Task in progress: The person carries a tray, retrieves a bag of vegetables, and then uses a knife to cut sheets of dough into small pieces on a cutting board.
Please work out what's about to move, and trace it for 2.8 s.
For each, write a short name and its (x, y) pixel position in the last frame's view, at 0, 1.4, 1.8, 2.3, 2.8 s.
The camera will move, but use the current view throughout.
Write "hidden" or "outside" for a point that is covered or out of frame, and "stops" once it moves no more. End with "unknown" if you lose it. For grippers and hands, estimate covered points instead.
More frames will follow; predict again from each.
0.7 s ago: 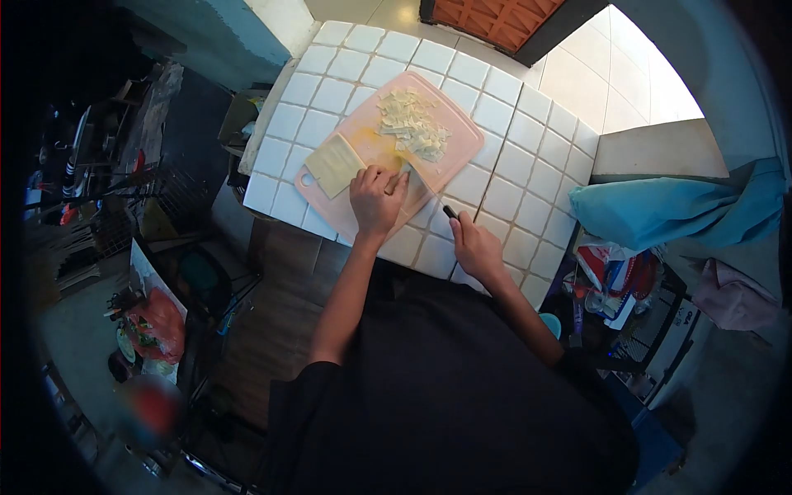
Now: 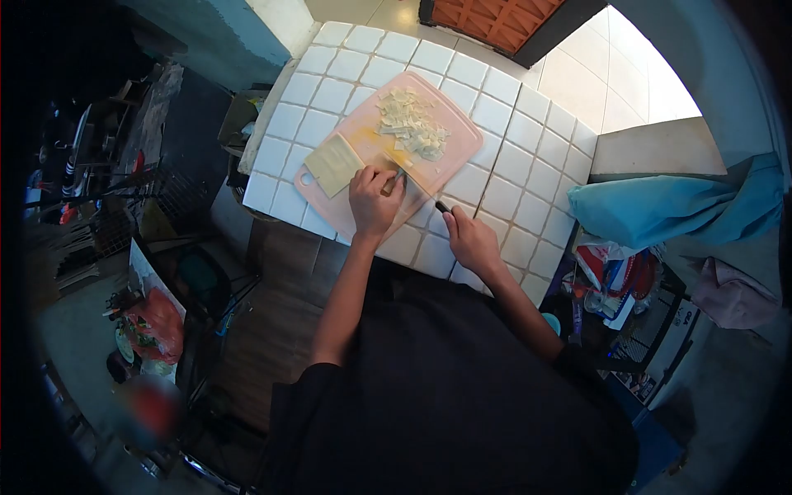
kitchen knife with black handle: (426, 192) (422, 188) (423, 205) (412, 197) (411, 198)

